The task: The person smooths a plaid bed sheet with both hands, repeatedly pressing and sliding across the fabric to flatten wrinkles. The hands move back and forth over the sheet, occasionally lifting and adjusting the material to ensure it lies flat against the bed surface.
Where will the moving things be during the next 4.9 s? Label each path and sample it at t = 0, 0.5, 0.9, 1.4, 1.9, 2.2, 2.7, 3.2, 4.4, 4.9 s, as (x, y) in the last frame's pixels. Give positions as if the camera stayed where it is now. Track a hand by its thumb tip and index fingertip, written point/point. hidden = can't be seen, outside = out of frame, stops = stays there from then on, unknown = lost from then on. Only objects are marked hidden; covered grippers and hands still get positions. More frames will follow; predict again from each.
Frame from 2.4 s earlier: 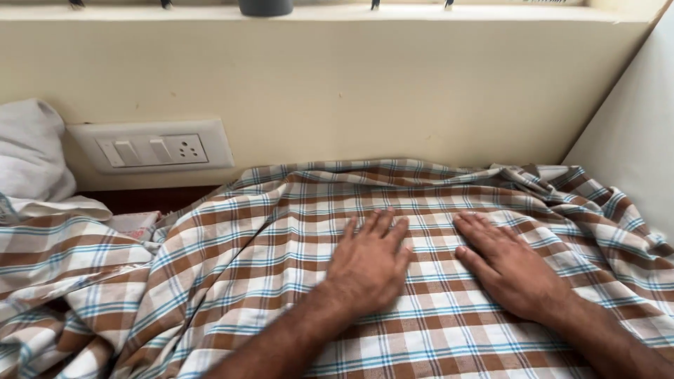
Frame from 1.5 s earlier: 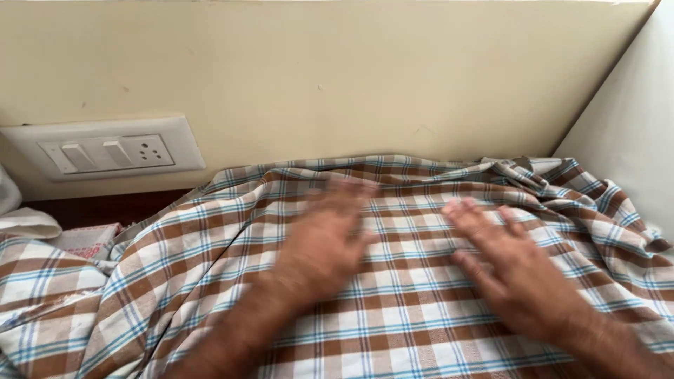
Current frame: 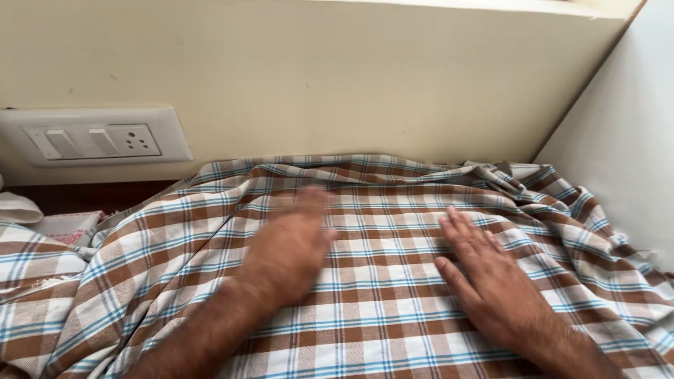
brown, white and blue plaid bed sheet: (369, 268) (368, 253) (365, 254) (365, 263) (358, 268) (364, 276) (367, 291) (368, 268) (359, 272) (363, 281)
left hand: (334, 229)/(316, 194) (382, 272)/(376, 222) (350, 248)/(335, 208) (343, 242)/(317, 204) (396, 288)/(381, 243) (387, 282)/(372, 238) (389, 281)/(375, 234) (366, 252)/(362, 215) (336, 217)/(324, 171) (369, 270)/(364, 232)
right hand: (443, 263)/(443, 212) (421, 278)/(425, 229) (425, 267)/(436, 226) (448, 248)/(461, 214) (404, 295)/(399, 245) (418, 284)/(417, 238) (417, 285)/(421, 236) (468, 251)/(455, 212) (462, 218)/(461, 185) (406, 280)/(408, 234)

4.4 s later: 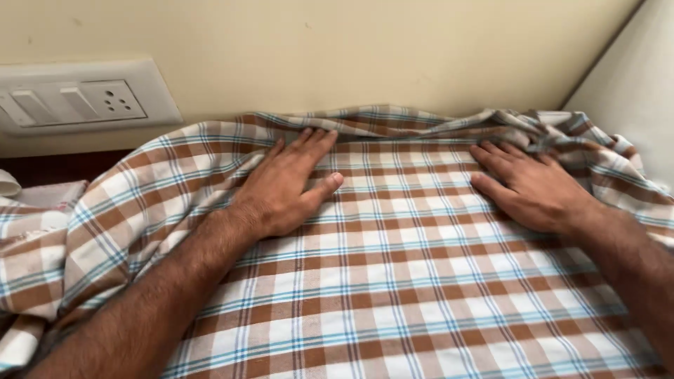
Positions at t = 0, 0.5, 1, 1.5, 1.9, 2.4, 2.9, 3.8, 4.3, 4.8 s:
brown, white and blue plaid bed sheet: (369, 237) (374, 245) (371, 239) (365, 255) (384, 256) (383, 249) (382, 252) (380, 261) (377, 257) (371, 244)
left hand: (342, 178)/(329, 132) (378, 232)/(373, 195) (353, 228)/(343, 193) (412, 272)/(406, 226) (411, 260)/(392, 213) (386, 237)/(357, 194) (419, 263)/(398, 217) (372, 253)/(345, 206) (430, 311)/(413, 255) (372, 268)/(354, 225)
right hand: (477, 178)/(475, 145) (418, 242)/(419, 197) (464, 234)/(466, 193) (441, 248)/(433, 208) (448, 256)/(450, 211) (467, 240)/(485, 199) (433, 266)/(433, 216) (455, 255)/(461, 210) (441, 298)/(432, 244) (456, 276)/(457, 226)

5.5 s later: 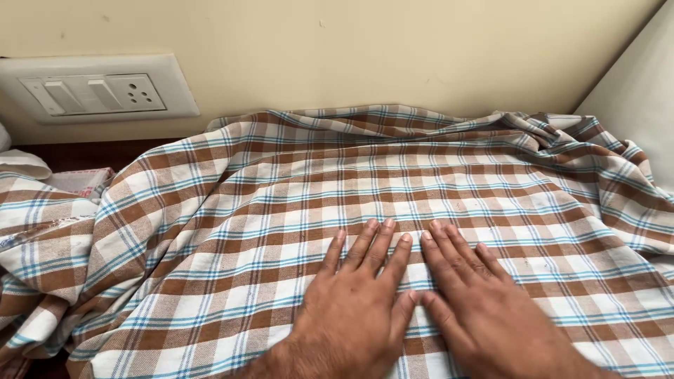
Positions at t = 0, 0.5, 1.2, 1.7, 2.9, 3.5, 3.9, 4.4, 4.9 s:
brown, white and blue plaid bed sheet: (374, 234) (377, 253) (376, 249) (378, 238) (378, 245) (372, 233) (375, 238) stops
left hand: (417, 295)/(401, 237) (397, 290)/(376, 233) (313, 219)/(292, 186) (304, 177)/(290, 142) (375, 247)/(358, 201) (417, 269)/(410, 215) (388, 257)/(375, 210) (385, 251)/(359, 193) (416, 292)/(396, 229)
right hand: (431, 291)/(432, 231) (452, 309)/(451, 244) (532, 229)/(530, 202) (526, 205)/(519, 167) (463, 256)/(467, 208) (434, 268)/(429, 213) (458, 263)/(455, 211) (467, 261)/(480, 212) (440, 287)/(444, 228)

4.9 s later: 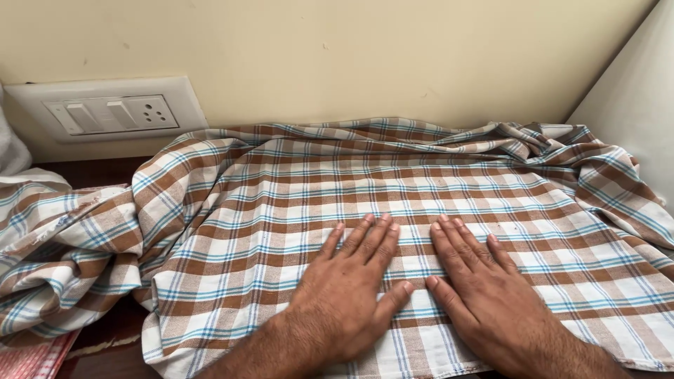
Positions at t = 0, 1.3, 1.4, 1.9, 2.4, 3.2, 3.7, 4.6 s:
brown, white and blue plaid bed sheet: (374, 240) (371, 243) (367, 241) (367, 245) (361, 243) (360, 243) (357, 247) (357, 238)
left hand: (411, 283)/(392, 228) (394, 292)/(374, 236) (373, 299)/(354, 238) (357, 308)/(335, 246) (370, 306)/(365, 252) (316, 269)/(295, 219) (360, 324)/(357, 264) (286, 248)/(265, 201)
right hand: (434, 281)/(436, 227) (434, 294)/(436, 234) (441, 297)/(444, 237) (483, 264)/(504, 225) (423, 299)/(428, 237) (452, 281)/(463, 230) (433, 319)/(430, 250) (459, 292)/(473, 237)

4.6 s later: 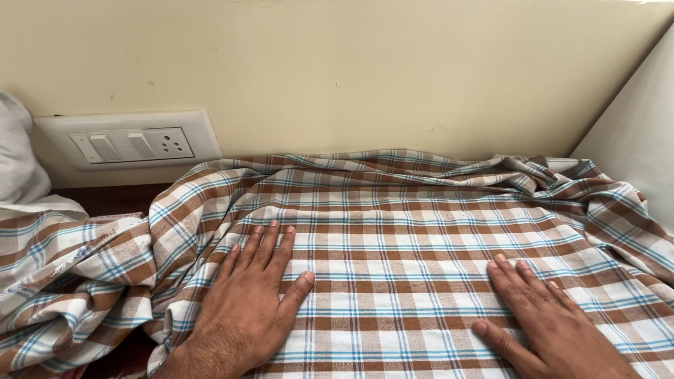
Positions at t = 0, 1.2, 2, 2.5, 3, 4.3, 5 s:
brown, white and blue plaid bed sheet: (377, 265) (380, 279) (386, 278) (376, 276) (382, 272) (365, 277) (361, 261)
left hand: (308, 277)/(286, 227) (307, 280)/(297, 236) (358, 335)/(349, 272) (386, 370)/(354, 296) (392, 370)/(366, 294) (323, 232)/(301, 237) (300, 203)/(298, 173)
right hand: (481, 324)/(493, 265) (495, 298)/(503, 248) (538, 274)/(552, 241) (556, 285)/(572, 242) (585, 277)/(599, 245) (491, 227)/(498, 207) (470, 200)/(473, 175)

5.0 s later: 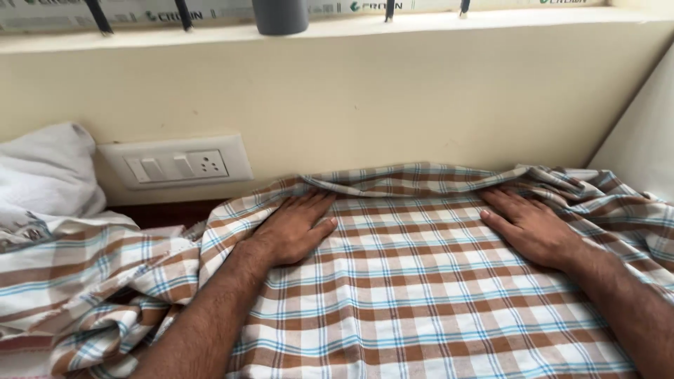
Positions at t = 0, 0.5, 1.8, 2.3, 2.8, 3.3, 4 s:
brown, white and blue plaid bed sheet: (390, 274) (391, 277) (405, 291) (400, 290) (399, 286) (400, 291) (407, 295)
left hand: (333, 221)/(329, 195) (324, 214)/(324, 199) (333, 252)/(324, 220) (356, 258)/(353, 238) (381, 280)/(374, 239) (373, 272)/(368, 236) (369, 328)/(359, 280)
right hand: (488, 214)/(489, 192) (493, 212)/(497, 193) (532, 249)/(535, 218) (472, 293)/(466, 273) outside unknown

